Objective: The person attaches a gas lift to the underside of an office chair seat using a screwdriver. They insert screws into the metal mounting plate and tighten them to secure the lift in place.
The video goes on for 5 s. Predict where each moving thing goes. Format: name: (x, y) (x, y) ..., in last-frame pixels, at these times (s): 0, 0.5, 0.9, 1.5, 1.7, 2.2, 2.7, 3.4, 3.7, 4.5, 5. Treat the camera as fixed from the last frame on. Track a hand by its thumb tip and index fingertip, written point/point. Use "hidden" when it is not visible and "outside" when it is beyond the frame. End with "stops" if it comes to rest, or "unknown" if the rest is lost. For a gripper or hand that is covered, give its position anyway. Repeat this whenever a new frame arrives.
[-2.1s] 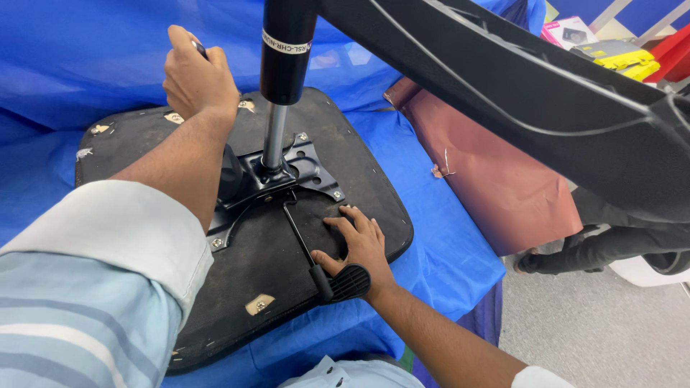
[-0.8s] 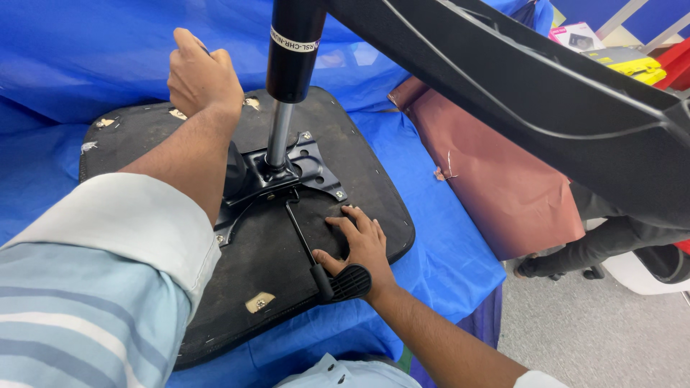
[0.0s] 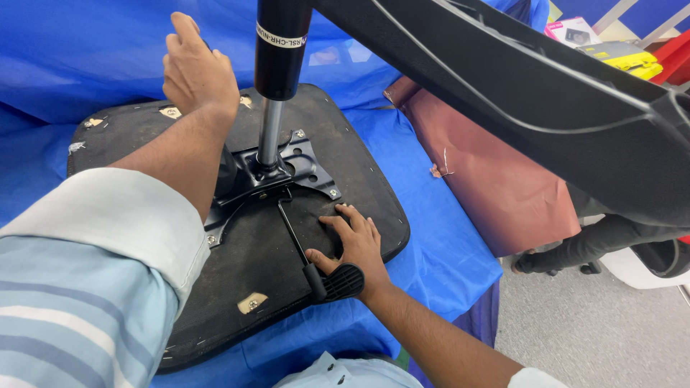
screwdriver with clear and black handle: (207, 46) (212, 52) (202, 50) (204, 51) (204, 48) (205, 48) (208, 47) (212, 46) (217, 46) (218, 55) (204, 42)
left hand: (214, 53)/(193, 38) (217, 52)/(202, 52) (205, 45)/(192, 48) (208, 49)/(194, 51) (207, 47)/(195, 49) (205, 45)/(195, 48) (211, 50)/(199, 47) (219, 53)/(197, 39) (222, 52)/(201, 40) (221, 58)/(210, 54) (208, 40)/(195, 42)

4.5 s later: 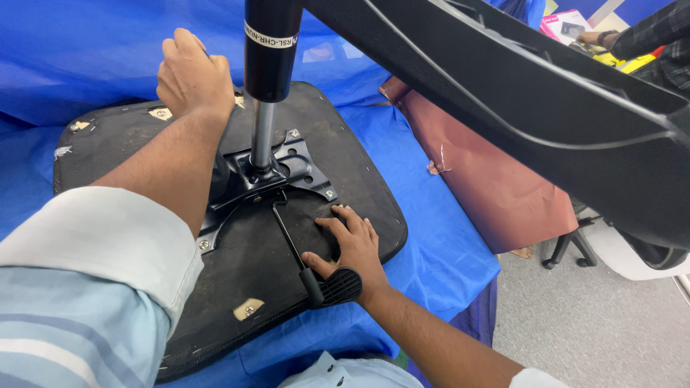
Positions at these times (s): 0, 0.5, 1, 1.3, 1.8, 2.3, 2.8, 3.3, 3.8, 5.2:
screwdriver with clear and black handle: (206, 54) (191, 40) (191, 44) (189, 45) (195, 47) (202, 49) (212, 50) (216, 51) (217, 58) (155, 242)
left hand: (210, 57)/(197, 53) (195, 39)/(181, 41) (192, 45)/(182, 48) (190, 43)/(180, 46) (197, 48)/(186, 48) (207, 51)/(188, 35) (219, 58)/(198, 39) (222, 59)/(197, 35) (221, 61)/(200, 46) (191, 278)/(181, 260)

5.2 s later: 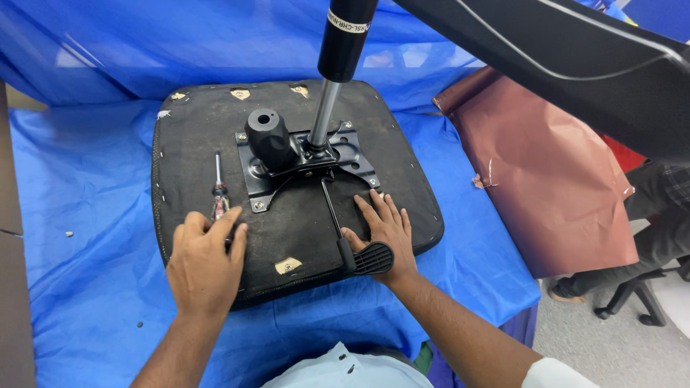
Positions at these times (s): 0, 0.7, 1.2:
left hand: (244, 227)/(238, 211) (254, 237)/(239, 205) (255, 233)/(239, 202)
right hand: (343, 231)/(360, 197) (344, 228)/(361, 196) (438, 254)/(438, 241)

